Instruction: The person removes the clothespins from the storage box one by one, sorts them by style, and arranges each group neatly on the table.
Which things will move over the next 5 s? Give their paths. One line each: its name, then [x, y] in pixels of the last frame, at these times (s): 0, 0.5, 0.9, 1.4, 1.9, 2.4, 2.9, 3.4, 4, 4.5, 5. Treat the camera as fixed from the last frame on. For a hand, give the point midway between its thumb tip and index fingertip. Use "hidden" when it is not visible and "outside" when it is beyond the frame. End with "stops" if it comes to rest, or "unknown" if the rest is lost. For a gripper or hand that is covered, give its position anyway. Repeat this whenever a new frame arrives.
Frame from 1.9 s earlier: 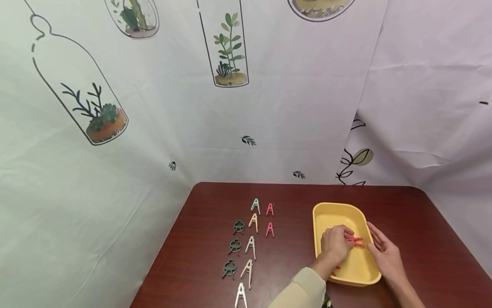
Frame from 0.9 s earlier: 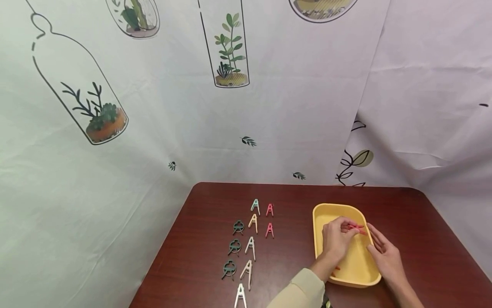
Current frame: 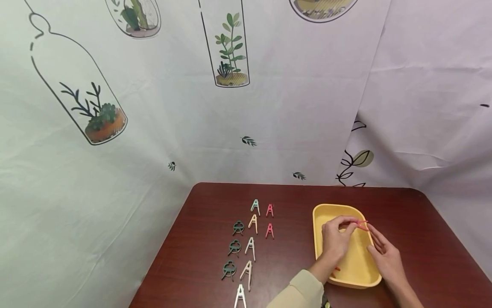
pink clothespin: [360, 224] [364, 226] [365, 225] [343, 221] [311, 212] [283, 219] [274, 234] [272, 249] [269, 254] stops
left hand: [358, 223] [360, 225] [358, 223] [336, 218] [305, 209] [280, 214] [272, 229] [271, 242] [268, 248] [269, 238] [289, 218]

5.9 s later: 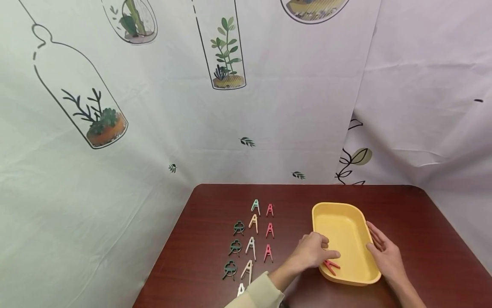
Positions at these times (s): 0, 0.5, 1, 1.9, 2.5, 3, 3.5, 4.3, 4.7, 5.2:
pink clothespin: [330, 265] [332, 269] [343, 266] [352, 267] [357, 270] [364, 274] [365, 274] [367, 269] [368, 266] [365, 257]
left hand: [335, 252] [335, 269] [342, 265] [352, 266] [360, 272] [366, 276] [370, 281] [375, 278] [373, 272] [368, 260]

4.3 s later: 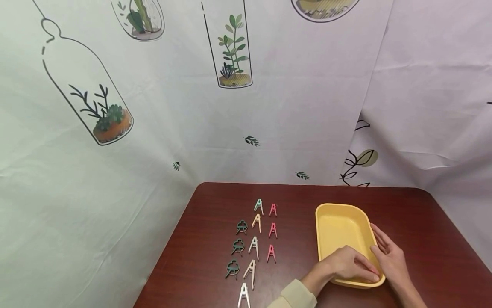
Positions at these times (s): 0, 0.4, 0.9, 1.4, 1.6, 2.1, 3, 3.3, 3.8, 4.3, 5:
pink clothespin: [371, 272] [372, 270] [370, 261] [363, 249] [359, 243] [354, 236] [348, 230] [340, 229] [318, 234] [290, 249] [273, 284]
left hand: [380, 282] [378, 275] [373, 263] [368, 251] [364, 243] [358, 237] [349, 227] [341, 225] [317, 231] [289, 246] [273, 276]

